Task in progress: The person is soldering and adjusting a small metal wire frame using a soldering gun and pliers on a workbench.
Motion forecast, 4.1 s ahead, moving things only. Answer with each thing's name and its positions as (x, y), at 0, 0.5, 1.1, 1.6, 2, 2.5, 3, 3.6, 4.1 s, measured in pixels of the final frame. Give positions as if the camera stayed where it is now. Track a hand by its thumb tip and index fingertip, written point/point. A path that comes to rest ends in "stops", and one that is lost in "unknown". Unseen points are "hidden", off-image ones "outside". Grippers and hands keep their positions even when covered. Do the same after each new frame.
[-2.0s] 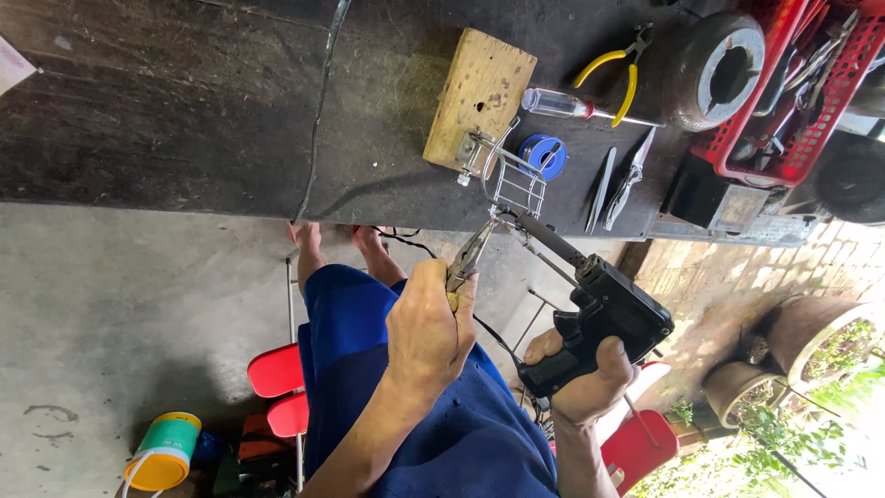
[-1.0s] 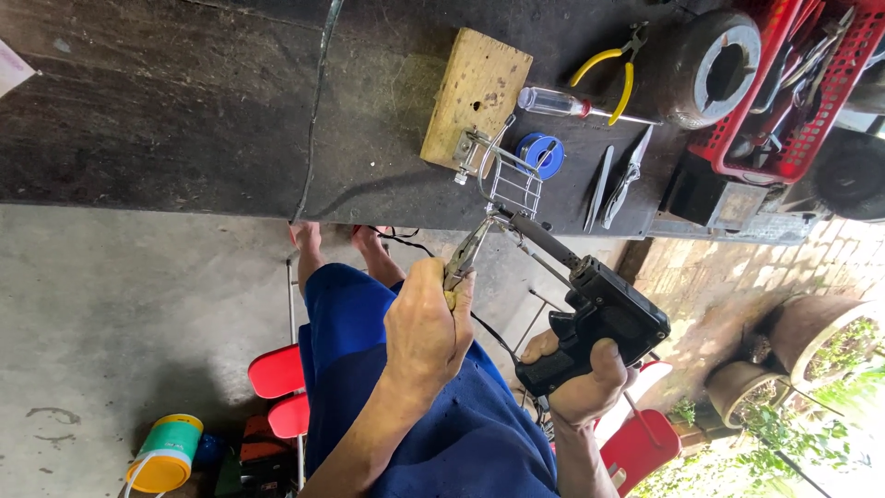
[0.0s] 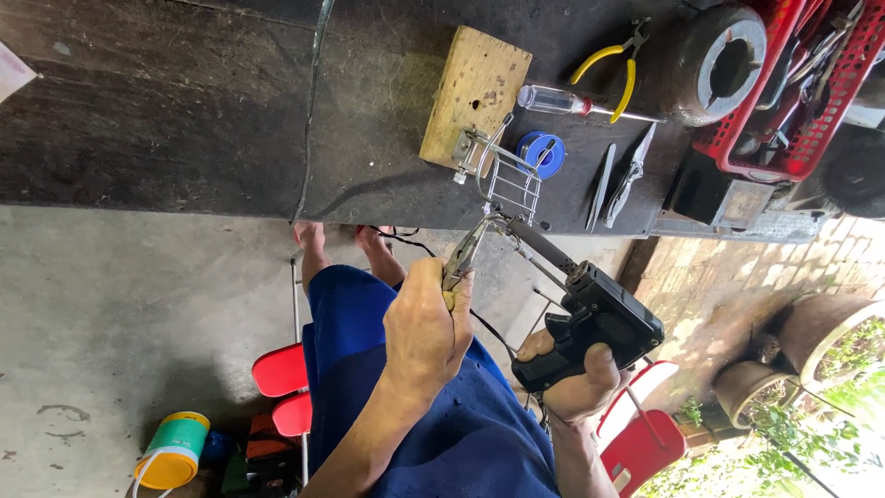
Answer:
black soldering gun: (600, 315) (602, 313) (604, 313) (610, 309) (609, 305) (616, 310) (608, 324) (612, 331) (606, 322)
right hand: (597, 345)/(555, 316) (601, 342)/(559, 312) (600, 343)/(560, 314) (603, 340)/(561, 311) (601, 335)/(570, 292) (603, 345)/(565, 325) (599, 357)/(611, 336) (602, 362)/(606, 344) (593, 353)/(576, 317)

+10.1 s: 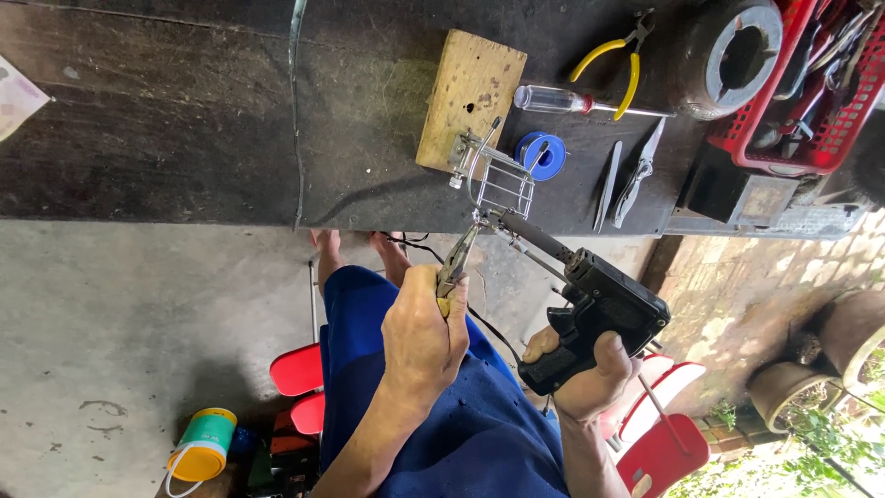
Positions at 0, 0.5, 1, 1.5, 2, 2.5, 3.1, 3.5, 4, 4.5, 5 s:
black soldering gun: (606, 303) (606, 303) (605, 302) (604, 303) (604, 303) (603, 304) (603, 303) (664, 348) (677, 348) (688, 350) (690, 352)
right hand: (606, 331)/(562, 303) (607, 332)/(564, 302) (607, 330)/(566, 303) (607, 330)/(563, 304) (605, 330)/(558, 311) (602, 330)/(560, 307) (600, 333)/(553, 330) (671, 386)/(604, 353) (691, 390)/(615, 370) (701, 388)/(638, 351) (704, 390)/(644, 351)

